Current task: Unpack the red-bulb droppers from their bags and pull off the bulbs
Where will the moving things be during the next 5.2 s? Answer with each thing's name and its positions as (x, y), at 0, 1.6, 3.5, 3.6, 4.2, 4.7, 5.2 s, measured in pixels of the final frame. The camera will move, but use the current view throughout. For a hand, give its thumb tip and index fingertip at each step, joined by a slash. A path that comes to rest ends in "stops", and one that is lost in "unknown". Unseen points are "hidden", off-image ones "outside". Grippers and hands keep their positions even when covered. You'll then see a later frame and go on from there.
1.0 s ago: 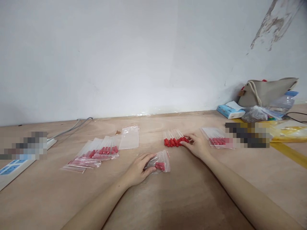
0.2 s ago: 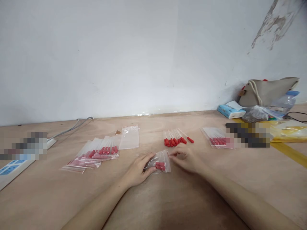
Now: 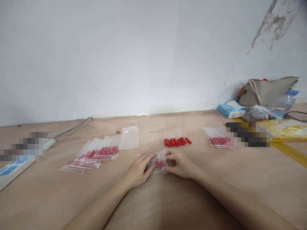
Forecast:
clear zip bag: (157, 163) (160, 169) (129, 137) (131, 137) (128, 138) stops
clear zip bag: (216, 137) (216, 137) (217, 134) (213, 127) (153, 177) (165, 175) (167, 170)
red-bulb dropper: (159, 164) (184, 132) (188, 139) stops
left hand: (154, 165)/(157, 154) (164, 182)/(169, 161) (125, 137)/(121, 130) (129, 136)/(124, 129) (154, 193)/(156, 164) (155, 164)/(154, 153) (162, 169)/(153, 154)
right hand: (163, 170)/(159, 167) (185, 135)/(182, 131) (221, 127)/(225, 132) (217, 122)/(220, 126) (159, 169)/(159, 156) (168, 175)/(165, 157) (170, 165)/(170, 161)

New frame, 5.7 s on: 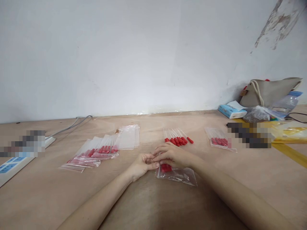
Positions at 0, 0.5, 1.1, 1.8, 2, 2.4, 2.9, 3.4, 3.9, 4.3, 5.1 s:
clear zip bag: (176, 174) (173, 175) (172, 174) (167, 162) (167, 164) (168, 165) (167, 164) (165, 162) stops
bunch of red-bulb droppers: hidden hidden hidden (161, 163) (161, 164) (161, 164) (161, 164) (158, 161) (156, 160) (155, 161) (124, 132)
left hand: (161, 165)/(162, 162) (160, 165)/(159, 163) (155, 163)/(157, 160) (157, 163)/(159, 162) (160, 169)/(158, 165) (159, 170)/(159, 165) (160, 171)/(164, 161) (156, 162)/(157, 161) (153, 158)/(156, 159) (155, 165)/(158, 158) (125, 136)/(124, 132)
right hand: (161, 162)/(153, 163) (161, 160)/(157, 165) (164, 160)/(161, 163) (175, 163)/(174, 158) (175, 163)/(174, 159) (175, 164)/(175, 159) (175, 162)/(175, 160) (174, 167)/(174, 158) (176, 166)/(177, 158) (176, 165)/(177, 157) (180, 167)/(175, 156)

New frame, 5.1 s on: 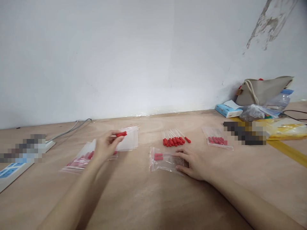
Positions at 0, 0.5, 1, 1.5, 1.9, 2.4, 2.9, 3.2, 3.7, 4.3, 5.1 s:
clear zip bag: (166, 161) (167, 163) (166, 164) (168, 166) (168, 166) (166, 166) (166, 165) (166, 165) (166, 166) (164, 166) (161, 170)
bunch of red-bulb droppers: (123, 134) (158, 138) (160, 139) stops
pair of red-bulb droppers: (160, 157) (160, 157) (160, 157) (160, 161) (158, 162) (150, 156) (138, 135) (153, 138) (156, 140) stops
left hand: (124, 137)/(122, 134) (160, 142)/(159, 139) (150, 142)/(151, 140) (160, 167)/(163, 157) (157, 166)/(161, 158) (148, 158)/(148, 153) (138, 138)/(139, 135) (153, 142)/(156, 140) (157, 145)/(155, 138) (155, 164)/(152, 156) (152, 169)/(148, 163)
right hand: (178, 167)/(173, 156) (179, 172)/(172, 160) (180, 172)/(172, 160) (180, 172)/(172, 161) (180, 173)/(172, 161) (180, 173)/(172, 159) (180, 172)/(172, 159) (179, 172)/(172, 160) (180, 172)/(173, 160) (174, 176)/(168, 161) (180, 163)/(174, 153)

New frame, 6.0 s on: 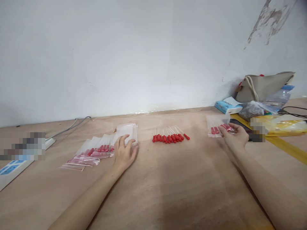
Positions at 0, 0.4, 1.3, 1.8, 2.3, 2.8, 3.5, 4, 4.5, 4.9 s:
clear zip bag: (219, 127) (156, 172) (149, 172) (149, 175) (149, 175) (149, 180) (154, 175) (156, 165) stops
left hand: (135, 146)/(134, 141) (138, 149)/(139, 144) (154, 160)/(160, 154) (160, 160)/(163, 161) (156, 158)/(161, 160) (160, 163)/(160, 165) (158, 168)/(161, 154) (154, 174)/(158, 155) stops
right hand: (219, 126)/(227, 123) (164, 168)/(158, 156) (158, 162)/(165, 152) (159, 162)/(165, 153) (159, 160)/(159, 162) (163, 163)/(165, 166) (168, 162)/(165, 164) (167, 167)/(163, 163) (161, 167)/(163, 160) (161, 164)/(162, 161)

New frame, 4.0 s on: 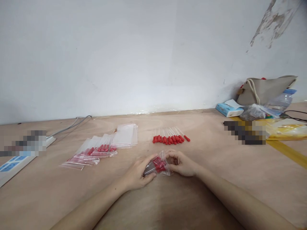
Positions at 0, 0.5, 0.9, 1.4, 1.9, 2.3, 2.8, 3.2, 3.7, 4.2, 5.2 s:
pair of red-bulb droppers: (160, 164) (160, 163) (161, 162) (166, 156) (173, 147) (190, 127) (184, 135) stops
right hand: (166, 168)/(163, 164) (161, 169)/(162, 161) (161, 165)/(162, 162) (168, 158)/(163, 158) (179, 146)/(175, 143) (191, 131)/(189, 126) (186, 138)/(182, 134) (186, 137)/(185, 133) (188, 134)/(187, 133) (191, 134)/(190, 135) (166, 168)/(166, 164)

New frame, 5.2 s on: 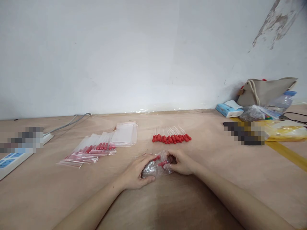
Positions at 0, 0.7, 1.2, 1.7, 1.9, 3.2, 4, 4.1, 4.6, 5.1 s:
clear zip bag: (156, 165) (159, 166) (159, 166) (159, 166) (159, 166) (159, 165) (157, 164) (156, 165) (151, 169) (126, 138)
pair of red-bulb droppers: (162, 164) (180, 147) (192, 128) (187, 135) stops
red-bulb dropper: (157, 158) (157, 158) (157, 158) (158, 158) (157, 158) (176, 146) (187, 137) stops
right hand: (165, 167)/(166, 163) (183, 146)/(180, 145) (192, 131)/(191, 127) (187, 137)/(184, 134) (179, 146)/(179, 148) (179, 142)/(178, 140) (184, 138)/(181, 137) (179, 142)/(176, 140) (164, 174)/(155, 167) (165, 164)/(160, 162)

